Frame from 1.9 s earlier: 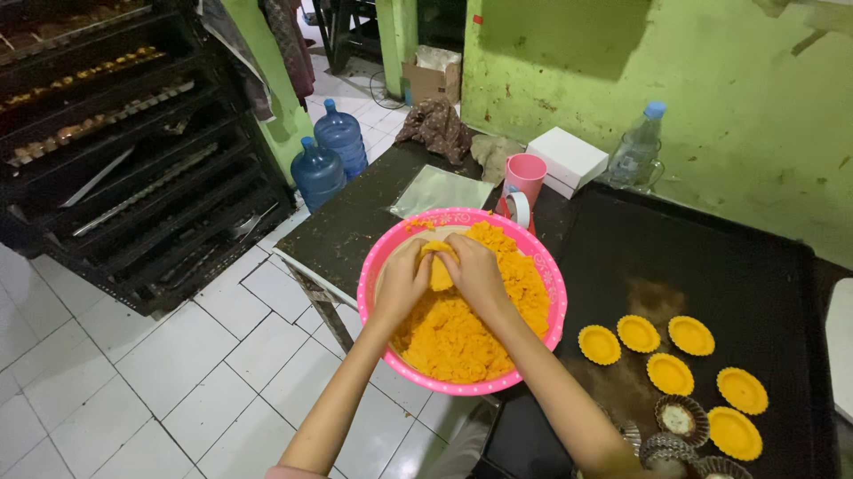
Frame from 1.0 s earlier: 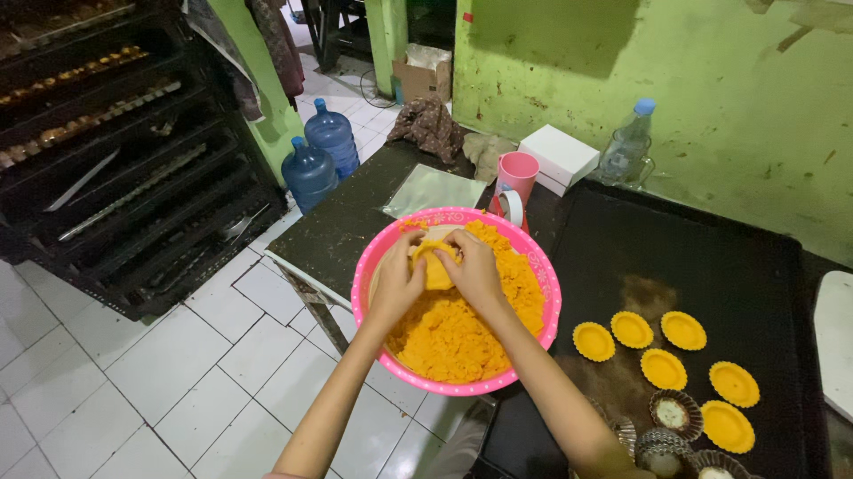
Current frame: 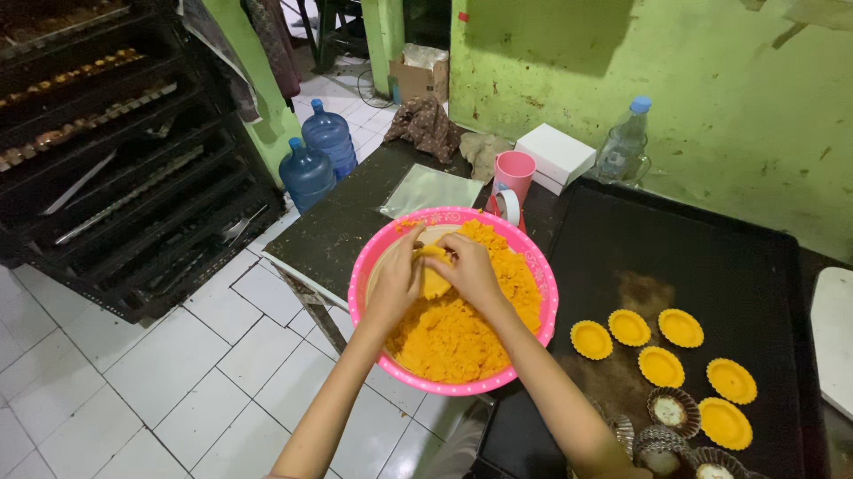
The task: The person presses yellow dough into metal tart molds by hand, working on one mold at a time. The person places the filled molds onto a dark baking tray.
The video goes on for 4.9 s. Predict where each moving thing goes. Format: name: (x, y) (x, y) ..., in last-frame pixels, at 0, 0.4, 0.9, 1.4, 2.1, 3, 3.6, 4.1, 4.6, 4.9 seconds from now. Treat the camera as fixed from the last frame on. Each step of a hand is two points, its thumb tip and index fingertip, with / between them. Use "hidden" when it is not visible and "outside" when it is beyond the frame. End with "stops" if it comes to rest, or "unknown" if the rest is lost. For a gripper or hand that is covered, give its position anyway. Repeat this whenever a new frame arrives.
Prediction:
fluted metal tart mold: (432, 270) (433, 270) (431, 269) (436, 263) (436, 278) (429, 297) (419, 274) (424, 282) (421, 277) (420, 273)
left hand: (419, 263)/(425, 227) (423, 261)/(423, 228) (425, 261)/(421, 222) (423, 261)/(415, 217) (436, 276)/(426, 229) (445, 289)/(450, 273) (418, 244)/(427, 248) (424, 253)/(440, 265) (415, 246)/(428, 255) (416, 243)/(432, 267)
right hand: (423, 262)/(435, 253) (425, 261)/(433, 250) (431, 258)/(440, 252) (436, 251)/(443, 247) (429, 262)/(430, 251) (441, 255)/(434, 253) (415, 291)/(424, 251) (436, 262)/(436, 258) (446, 254)/(438, 247) (420, 287)/(425, 255)

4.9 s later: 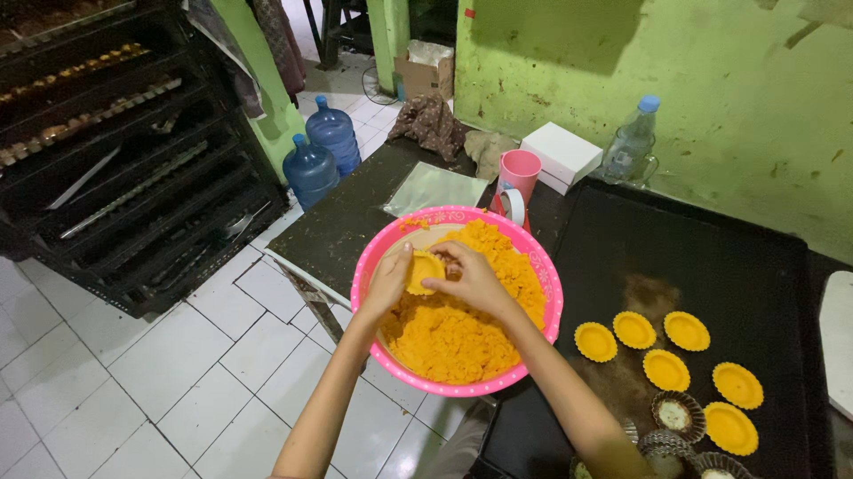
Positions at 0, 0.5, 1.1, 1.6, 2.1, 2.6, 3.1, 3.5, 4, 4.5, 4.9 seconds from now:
fluted metal tart mold: (424, 273) (430, 281) (425, 277) (426, 272) (432, 273) (439, 274) stops
left hand: (421, 242)/(436, 266) (430, 249)/(448, 271) (417, 248)/(432, 262) (437, 259)/(442, 243) (442, 285)/(444, 245) (436, 266)/(439, 251) (429, 266)/(433, 253) (431, 270)/(439, 258) (433, 275)/(436, 250) (431, 270)/(432, 231) (432, 269)/(434, 232)
right hand: (423, 286)/(429, 255) (444, 256)/(439, 260) (432, 267)/(435, 255) (459, 254)/(453, 248) (432, 263)/(440, 255) (440, 260)/(446, 258) (441, 261)/(442, 252) (437, 269)/(443, 259) stops

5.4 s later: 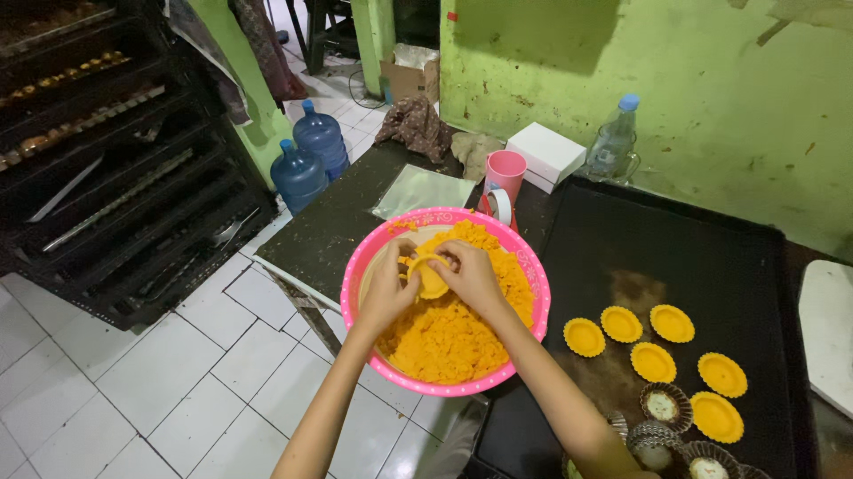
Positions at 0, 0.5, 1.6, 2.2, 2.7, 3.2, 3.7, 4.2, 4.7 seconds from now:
fluted metal tart mold: (429, 277) (431, 283) (417, 279) (425, 290) (428, 293) (416, 277) (407, 269) (413, 277) (410, 275)
left hand: (417, 272)/(416, 242) (420, 274)/(416, 245) (426, 273)/(428, 257) (432, 289)/(440, 271) (434, 294)/(442, 279) (406, 249)/(418, 253) (402, 244)/(420, 245) (408, 249)/(410, 256) (405, 248)/(412, 255)
right hand: (431, 262)/(434, 255) (425, 268)/(429, 262) (431, 254)/(428, 255) (422, 263)/(425, 263) (422, 261)/(429, 269) (442, 251)/(438, 248) (422, 266)/(424, 252) (437, 248)/(435, 256) (412, 284)/(418, 258)

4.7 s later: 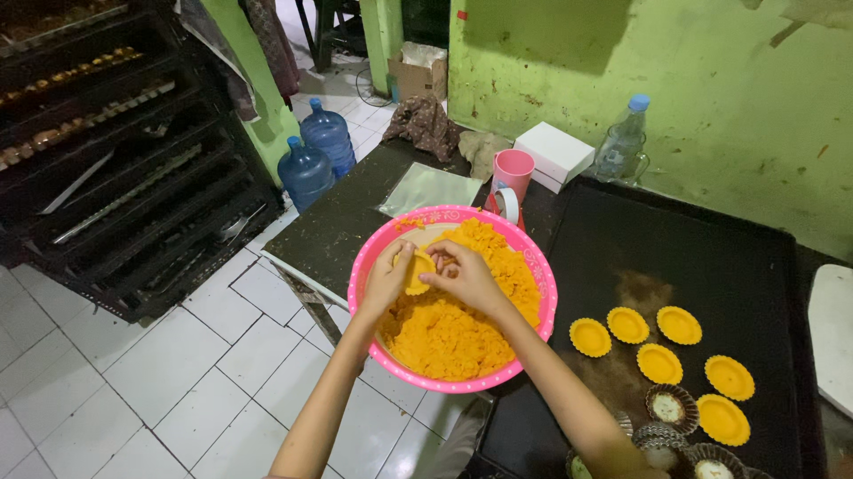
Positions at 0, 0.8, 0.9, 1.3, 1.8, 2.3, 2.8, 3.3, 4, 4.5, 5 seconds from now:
fluted metal tart mold: (418, 271) (420, 276) (421, 276) (423, 283) (424, 275) (446, 280) (634, 389) stops
fluted metal tart mold: (622, 424) (622, 424) (622, 424) (622, 424) (622, 424) (622, 424) (622, 424) (586, 382) (423, 266) stops
left hand: (414, 244)/(420, 252) (419, 250)/(421, 255) (417, 248)/(421, 256) (423, 250)/(421, 268) (406, 235)/(426, 258) (399, 240)/(432, 255) (406, 242)/(439, 253) (416, 246)/(449, 262) (401, 240)/(422, 252) stops
right hand: (420, 280)/(427, 255) (449, 239)/(441, 256) (434, 257)/(430, 252) (432, 271)/(432, 266) (449, 248)/(441, 244) (436, 300)/(431, 261) (619, 402)/(615, 367) (608, 374)/(604, 368) (451, 393)/(444, 357) (449, 402)/(453, 365) (445, 346)/(454, 330)

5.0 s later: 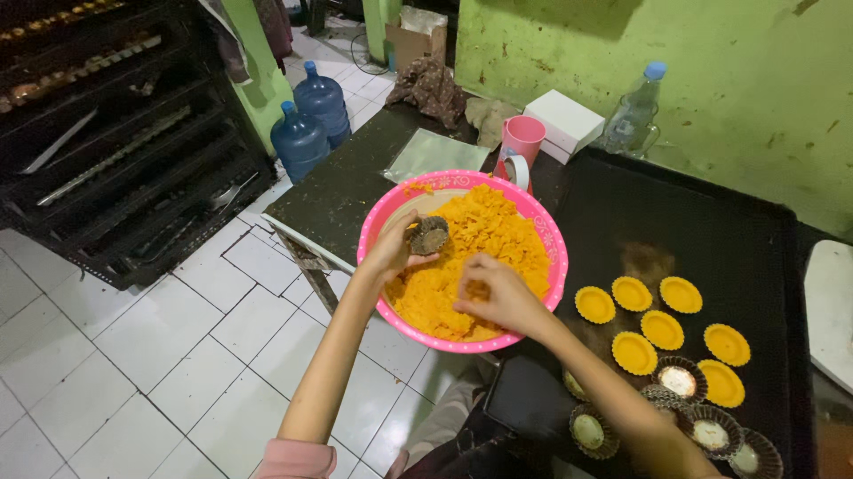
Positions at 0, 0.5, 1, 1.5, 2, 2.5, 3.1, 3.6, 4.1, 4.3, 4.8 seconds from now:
fluted metal tart mold: (428, 236) (427, 238) (425, 234) (428, 237) (420, 240) (416, 227) (409, 225) (419, 227) (424, 230) (429, 230) (432, 226)
left hand: (414, 204)/(427, 213) (416, 208)/(426, 215) (420, 204)/(417, 204) (417, 203)/(442, 216) (412, 193)/(421, 217) (429, 203)/(433, 197) (427, 214)/(422, 207) (424, 200)/(432, 203) (428, 205)/(440, 205) (415, 200)/(440, 206) (435, 218)/(433, 210)
right hand: (454, 310)/(463, 295) (427, 339)/(445, 342) (459, 317)/(452, 296) (455, 193)/(454, 216) (420, 232)/(418, 215) (424, 220)/(416, 184) (447, 199)/(437, 185) (450, 196)/(440, 184) (440, 211)/(437, 196) (420, 232)/(426, 214) (430, 225)/(437, 203)

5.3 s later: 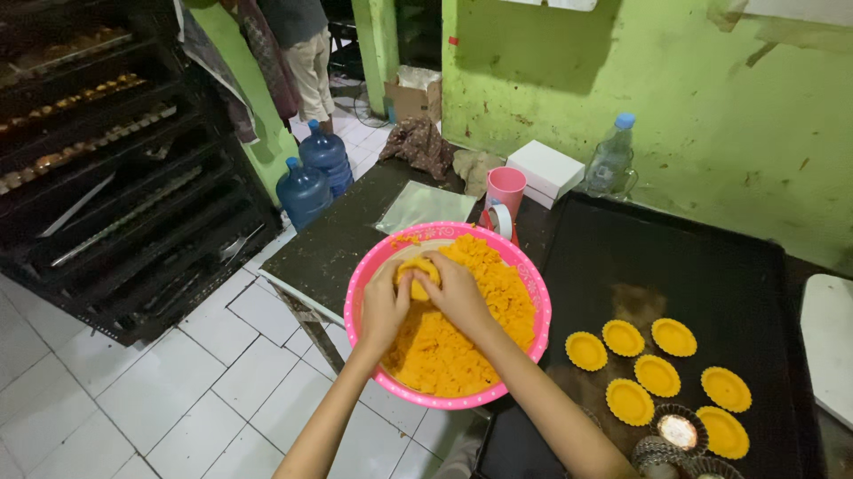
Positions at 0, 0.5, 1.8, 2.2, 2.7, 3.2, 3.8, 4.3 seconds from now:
fluted metal tart mold: (417, 278) (420, 285) (422, 285) stops
left hand: (415, 272)/(410, 261) (413, 278)/(413, 270) (428, 283)/(420, 262) (424, 286)/(423, 262) (412, 278)/(406, 255) (414, 284)/(396, 244) (424, 292)/(425, 258) (419, 285)/(408, 235)
right hand: (416, 271)/(420, 259) (418, 278)/(424, 266) (429, 274)/(433, 268) (421, 279)/(430, 276) (428, 272)/(435, 269) (420, 277)/(426, 261) (428, 283)/(434, 274) (432, 275)/(439, 270)

